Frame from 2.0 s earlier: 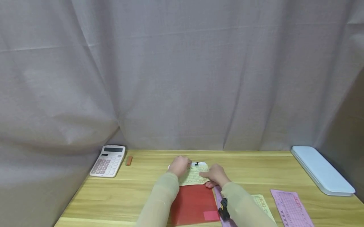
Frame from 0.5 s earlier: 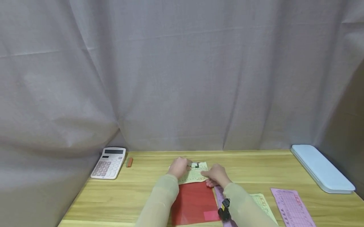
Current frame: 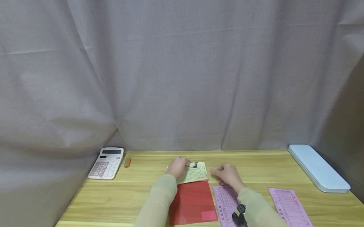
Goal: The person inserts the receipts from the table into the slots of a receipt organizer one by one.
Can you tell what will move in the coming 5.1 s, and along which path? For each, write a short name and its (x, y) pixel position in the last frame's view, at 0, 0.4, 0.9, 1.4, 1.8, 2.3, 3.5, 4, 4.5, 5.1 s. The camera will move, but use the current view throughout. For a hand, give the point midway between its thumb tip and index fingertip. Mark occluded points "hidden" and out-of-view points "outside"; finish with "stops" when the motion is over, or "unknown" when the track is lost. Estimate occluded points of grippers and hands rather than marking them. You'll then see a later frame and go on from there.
pink paper receipt: (226, 207) (226, 207) (226, 207) (231, 210) (233, 210) (228, 207) (211, 182) (206, 184) (200, 182) (193, 180)
right hand: (218, 172) (226, 177) (229, 187) (229, 185) (230, 185) (229, 181) (230, 175) (225, 178) (220, 178) (212, 177)

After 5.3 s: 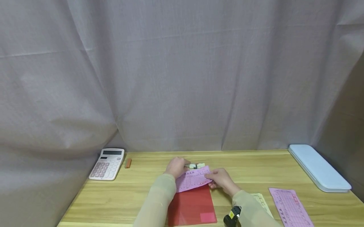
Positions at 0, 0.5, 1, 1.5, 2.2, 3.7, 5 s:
right hand: (212, 177) (211, 176) (210, 178) (210, 177) (208, 174) (209, 175) (244, 183)

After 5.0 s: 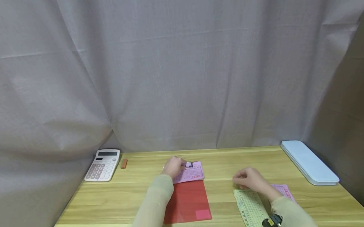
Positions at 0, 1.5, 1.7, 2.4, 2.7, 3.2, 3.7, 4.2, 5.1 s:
yellow paper receipt: (251, 209) (252, 209) (253, 210) (235, 203) (229, 200) (214, 190) (204, 184) (195, 184) (188, 179)
right hand: (238, 180) (245, 193) (247, 193) (247, 185) (244, 182) (233, 177) (224, 174) (215, 175) (206, 172)

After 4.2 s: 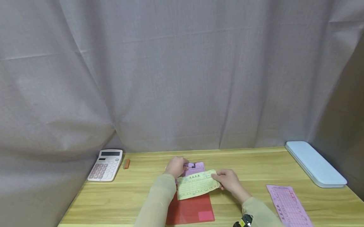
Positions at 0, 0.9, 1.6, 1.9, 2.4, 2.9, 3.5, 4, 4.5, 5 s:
yellow paper receipt: (198, 185) (190, 180) (189, 180) (189, 180) (189, 180) (189, 180) (190, 175) stops
right hand: (218, 176) (208, 173) (207, 175) (208, 176) (207, 176) (207, 176) (205, 174) (205, 173) (204, 174) (212, 177)

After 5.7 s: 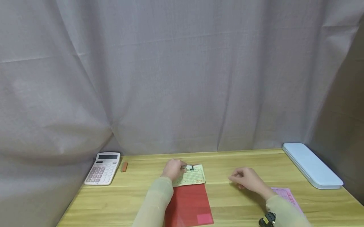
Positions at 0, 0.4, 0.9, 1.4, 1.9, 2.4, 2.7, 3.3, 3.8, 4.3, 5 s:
pink paper receipt: (287, 198) (287, 198) (287, 198) (287, 209) (284, 207) (269, 204) (255, 196) (231, 187) (214, 185) (204, 183) (192, 183)
right hand: (235, 178) (260, 181) (279, 186) (281, 189) (280, 190) (280, 185) (275, 184) (252, 179) (236, 179) (225, 180) (214, 180)

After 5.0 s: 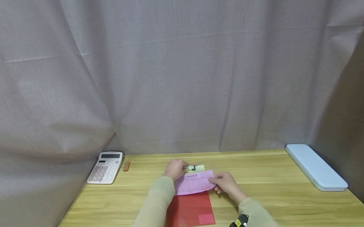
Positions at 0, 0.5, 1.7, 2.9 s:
pink paper receipt: (194, 183) (190, 182) (190, 181) (191, 176)
right hand: (215, 181) (210, 179) (206, 179) (205, 178)

